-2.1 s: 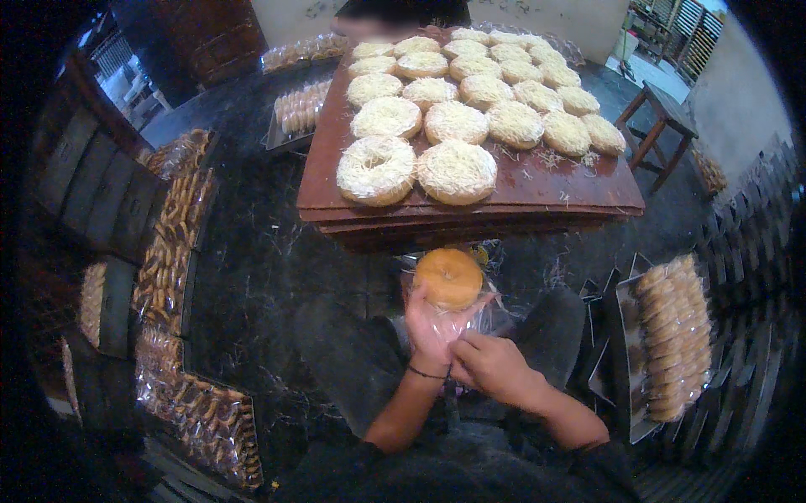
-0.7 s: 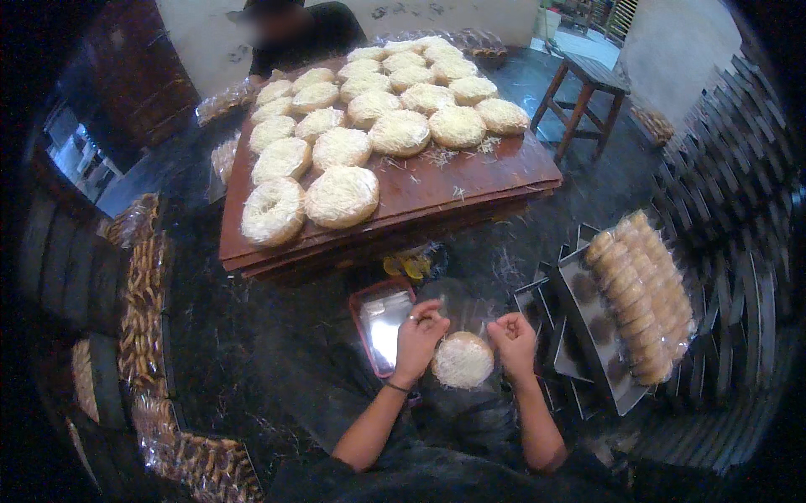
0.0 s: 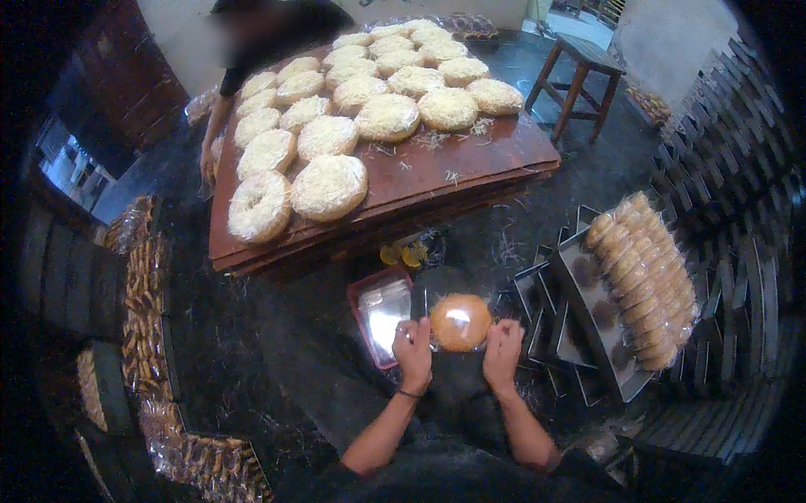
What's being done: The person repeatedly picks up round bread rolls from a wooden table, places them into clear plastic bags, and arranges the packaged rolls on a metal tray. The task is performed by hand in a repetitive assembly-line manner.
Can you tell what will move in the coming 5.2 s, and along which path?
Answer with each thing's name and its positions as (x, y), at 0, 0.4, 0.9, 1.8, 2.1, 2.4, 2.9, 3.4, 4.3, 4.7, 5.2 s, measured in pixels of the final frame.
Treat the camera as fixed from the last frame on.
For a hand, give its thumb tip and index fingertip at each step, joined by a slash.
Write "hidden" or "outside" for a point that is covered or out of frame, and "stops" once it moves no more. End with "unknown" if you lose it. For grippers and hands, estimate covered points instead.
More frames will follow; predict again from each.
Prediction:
cheese-topped round roll in clear bag: (460, 322) (486, 319) (606, 267) (583, 244) stops
cheese-topped round roll: (329, 187) (329, 187) (329, 187) (329, 187) (329, 187) (329, 187) (329, 187) (329, 187) (329, 187) (329, 184) (340, 315)
clear plastic bag: hidden hidden hidden hidden hidden hidden hidden (389, 361) (297, 325) (325, 300) (337, 306)
left hand: (425, 320)/(420, 333) (446, 314)/(458, 306) (413, 278)/(418, 270) (394, 294)/(396, 287) (384, 332)/(382, 317) (413, 372)/(405, 356) (413, 369)/(409, 357) (335, 308)/(361, 286) (261, 336)/(273, 314) (292, 325)/(313, 301) (290, 322)/(305, 299)
right hand: (493, 326)/(494, 330) (558, 323)/(507, 305) (632, 271)/(616, 252) (600, 215)/(583, 224) (483, 257)/(490, 245) (385, 317)/(389, 296) (394, 325)/(393, 317) (422, 375)/(390, 364) (373, 252)/(387, 181) (349, 211)/(386, 119) (376, 340)/(389, 216)

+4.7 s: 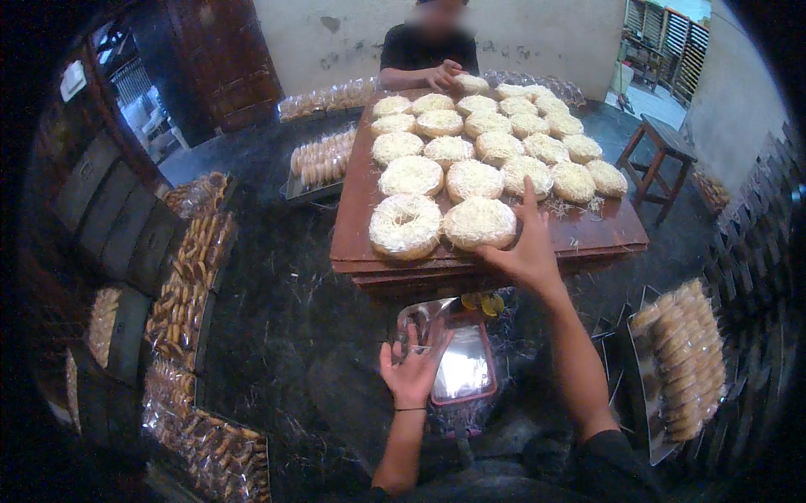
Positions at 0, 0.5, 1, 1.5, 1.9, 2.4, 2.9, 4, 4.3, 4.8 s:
cheese-topped round roll: (479, 224) (489, 340) (422, 337) (436, 336) (446, 326) (456, 340) (532, 382) (544, 374) (534, 386) (615, 383)
clear plastic bag: (423, 327) (436, 335) (429, 340) (438, 353) (447, 342) (460, 358) (531, 371) (544, 370) (532, 384) (607, 382)
left hand: (384, 343)/(409, 325) (382, 339)/(408, 322) (365, 349)/(407, 319) (392, 347)/(429, 329) (406, 337)/(439, 306) (413, 334)/(460, 320) (482, 357)/(490, 352) (515, 373)/(504, 376) (505, 377)/(503, 382) (501, 354)/(510, 348)
right hand: (483, 253)/(532, 180) (511, 367)/(531, 266) (462, 360)/(507, 291) (440, 359)/(431, 346) (460, 411)/(456, 395) (525, 363)/(522, 356) (561, 349)/(557, 351) (564, 391)/(561, 396) (559, 396)/(554, 389) (651, 394)/(626, 362)

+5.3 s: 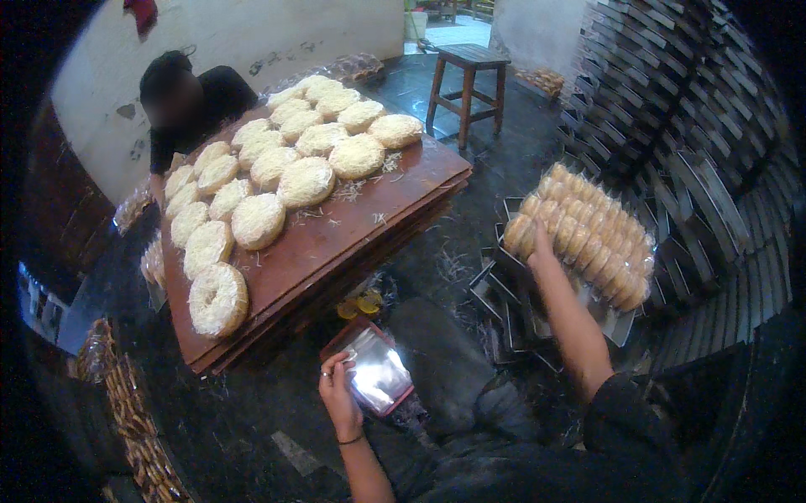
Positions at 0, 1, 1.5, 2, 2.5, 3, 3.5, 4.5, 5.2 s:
cheese-topped ring-shaped roll: (218, 299) (218, 299) (218, 299) (218, 299) (218, 299) (218, 299) (218, 299) (319, 412) (297, 405)
clear plastic bag: hidden hidden hidden (344, 360) (393, 442) (342, 431) (268, 439) (299, 391) (308, 398)
left hand: (337, 363)/(343, 356) (358, 413)/(353, 405) (377, 408)/(371, 400) (412, 409)/(407, 402) (297, 428)/(310, 388) (334, 493)/(286, 427) (245, 475)/(241, 452) (273, 425)/(278, 400) (264, 438)/(263, 394)
right hand: (538, 213)/(526, 219) (373, 382)/(360, 360) (375, 378)/(365, 366) (340, 365)/(330, 364) (427, 437)/(396, 445) (373, 463)/(333, 435) (279, 346)/(260, 311) (353, 421)/(298, 324) (328, 421)/(289, 338)

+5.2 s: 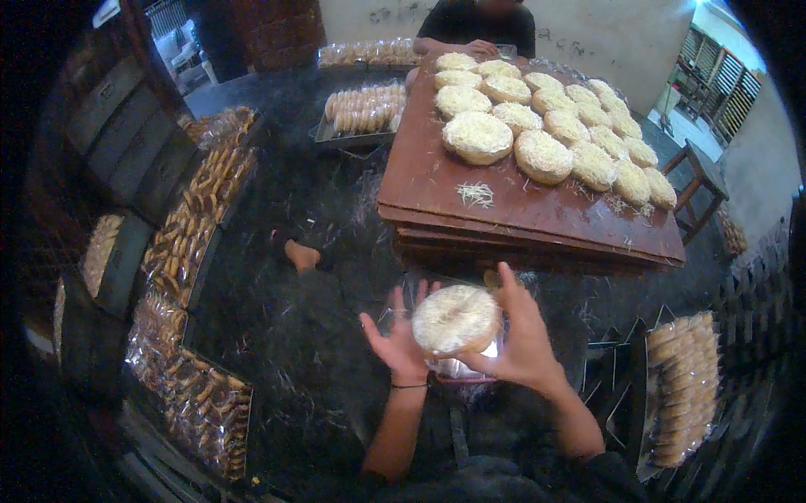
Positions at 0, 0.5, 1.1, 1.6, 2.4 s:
cheese-topped ring-shaped roll: (456, 322) (446, 333) (425, 330) (409, 322) (406, 319)
clear plastic bag: (438, 321) (425, 319) (425, 324) (414, 321) (405, 331)
left hand: (358, 316)/(403, 284) (356, 312)/(403, 291) (382, 333)/(406, 310) (383, 340)/(414, 310) (375, 328)/(406, 303)
right hand: (464, 357)/(508, 266) (451, 366)/(493, 285) (440, 364)/(494, 308) (462, 319)/(458, 311) (425, 404)/(426, 392)

